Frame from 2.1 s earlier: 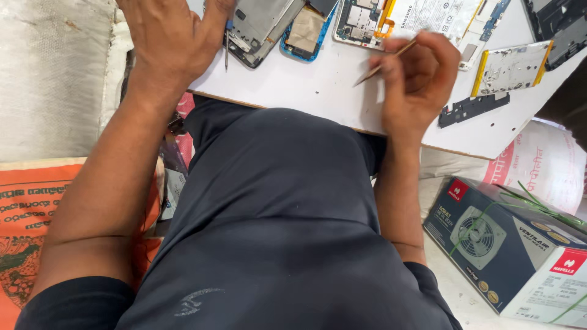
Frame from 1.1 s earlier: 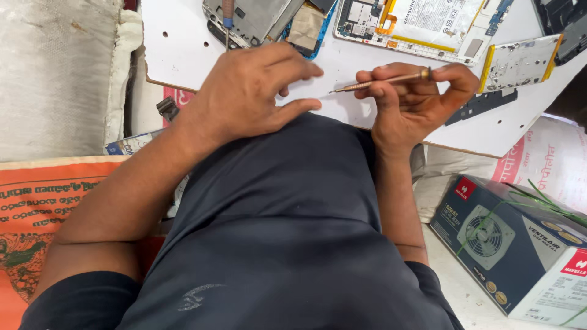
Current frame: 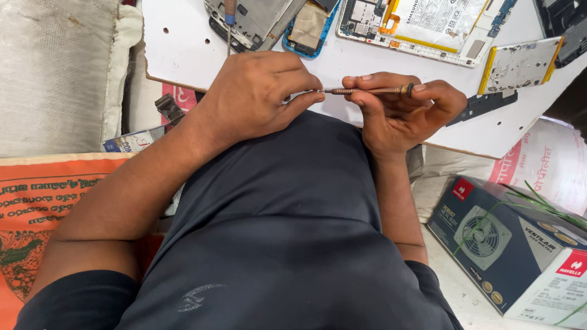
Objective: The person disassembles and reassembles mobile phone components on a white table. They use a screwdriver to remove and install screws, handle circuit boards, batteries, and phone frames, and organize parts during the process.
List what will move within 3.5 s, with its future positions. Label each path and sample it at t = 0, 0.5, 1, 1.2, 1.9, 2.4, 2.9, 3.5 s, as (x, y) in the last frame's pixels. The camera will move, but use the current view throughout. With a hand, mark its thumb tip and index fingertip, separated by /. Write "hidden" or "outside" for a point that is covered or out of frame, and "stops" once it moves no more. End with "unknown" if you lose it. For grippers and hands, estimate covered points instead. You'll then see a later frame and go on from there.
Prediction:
left hand: (322, 98)/(313, 89) (320, 101)/(316, 79) (324, 99)/(312, 86) (324, 95)/(312, 86) (324, 94)/(313, 83) (323, 92)/(314, 83) (324, 95)/(317, 76) (319, 92)/(315, 69)
right hand: (357, 92)/(414, 89) (356, 89)/(411, 85) (363, 87)/(418, 84) (361, 87)/(415, 84) (362, 86)/(417, 82) (348, 82)/(410, 75) (351, 82)/(411, 77) (409, 4)/outside

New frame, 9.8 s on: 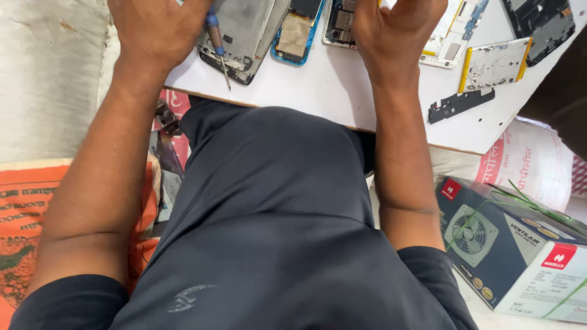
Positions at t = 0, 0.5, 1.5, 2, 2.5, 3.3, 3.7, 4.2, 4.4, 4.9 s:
copper precision screwdriver: hidden hidden hidden outside (566, 33) hidden hidden hidden hidden (586, 52)
white tablet chassis with circuit boards: (440, 27) (440, 27) (440, 27) (440, 27) (466, 7) (454, 40) (461, 31) (453, 26) (456, 31) (497, 20)
large yellow-edged Samsung battery: hidden (461, 26) (461, 26) (461, 26) (481, 16) (470, 62) (469, 45) (461, 40) (463, 47) (460, 86)
white tabletop board: (335, 66) (350, 76) (437, 58) (425, 39) stops
black-rimmed tablet display panel: hidden hidden hidden hidden hidden (410, 89) (410, 89) (410, 89) (407, 68) outside

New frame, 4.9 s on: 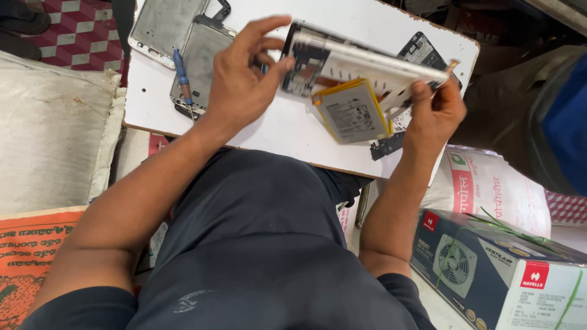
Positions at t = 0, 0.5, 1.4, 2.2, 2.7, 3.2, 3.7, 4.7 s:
copper precision screwdriver: (440, 81) (433, 73) (385, 110) hidden hidden hidden (395, 84) (367, 102)
white tablet chassis with circuit boards: (362, 69) (355, 55) (344, 51) (331, 40) (318, 108) (314, 98) (336, 94) (305, 85)
large yellow-edged Samsung battery: (352, 112) (312, 113) (312, 113) (344, 101) (329, 122) (322, 105) (339, 104) (306, 94)
left hand: (287, 63)/(284, 24) (283, 41)/(287, 20) (285, 44)/(280, 11) (275, 32)/(267, 28) (278, 68)/(295, 39) (277, 70)/(291, 42) (299, 30)/(314, 26) (282, 58)/(284, 49)
right hand: (417, 83)/(420, 82) (397, 71)/(415, 63) (359, 109)/(378, 97) (340, 130)/(345, 137) (391, 135)/(368, 124) (316, 149)/(331, 100) (378, 98)/(380, 82) (359, 108)/(360, 94)

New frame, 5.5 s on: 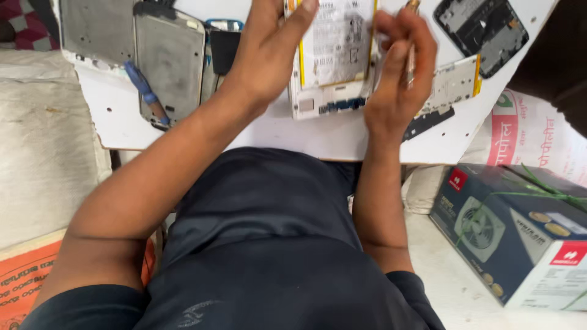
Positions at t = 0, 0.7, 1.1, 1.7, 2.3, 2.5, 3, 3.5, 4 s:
copper precision screwdriver: (411, 46) (508, 112) (513, 106) (506, 114) (518, 136) (523, 144) (361, 86) (359, 93) (345, 77)
white tablet chassis with circuit boards: (335, 41) (347, 20) (347, 20) (347, 20) (347, 20) (347, 20) (347, 20) (350, 24) (365, 22)
large yellow-edged Samsung battery: (336, 41) (349, 28) (349, 28) (349, 28) (349, 28) (349, 28) (349, 28) (353, 28) (365, 22)
white tabletop board: (298, 64) (317, 22) (305, 35) (292, 63) (289, 64) (296, 72) stops
grey metal phone frame with black rim: (170, 66) (170, 66) (170, 66) (170, 66) (170, 66) (170, 66) (170, 66) (188, 70) (229, 67)
dark phone housing: hidden (221, 96) (221, 96) (221, 96) (221, 96) (221, 96) (221, 96) (225, 79) (246, 96)
small blue phone body: (223, 55) (223, 55) (223, 55) (223, 55) (223, 55) (223, 55) (223, 55) (223, 55) (274, 67)
left hand: (315, 3)/outside outside (57, 6)/outside (58, 16)/(75, 19) (73, 34)/(61, 16) (112, 65)/(59, 35) (270, 157)/(261, 136) (251, 144)/(222, 113) (257, 129)/(238, 97)
right hand: (404, 43)/(411, 15) (505, 93)/(505, 83) (509, 86)/(505, 76) (500, 99)/(501, 85) (505, 97)/(513, 82) (520, 130)/(552, 119) (349, 103)/(353, 84) (330, 105)/(344, 80) (327, 97)/(339, 69)

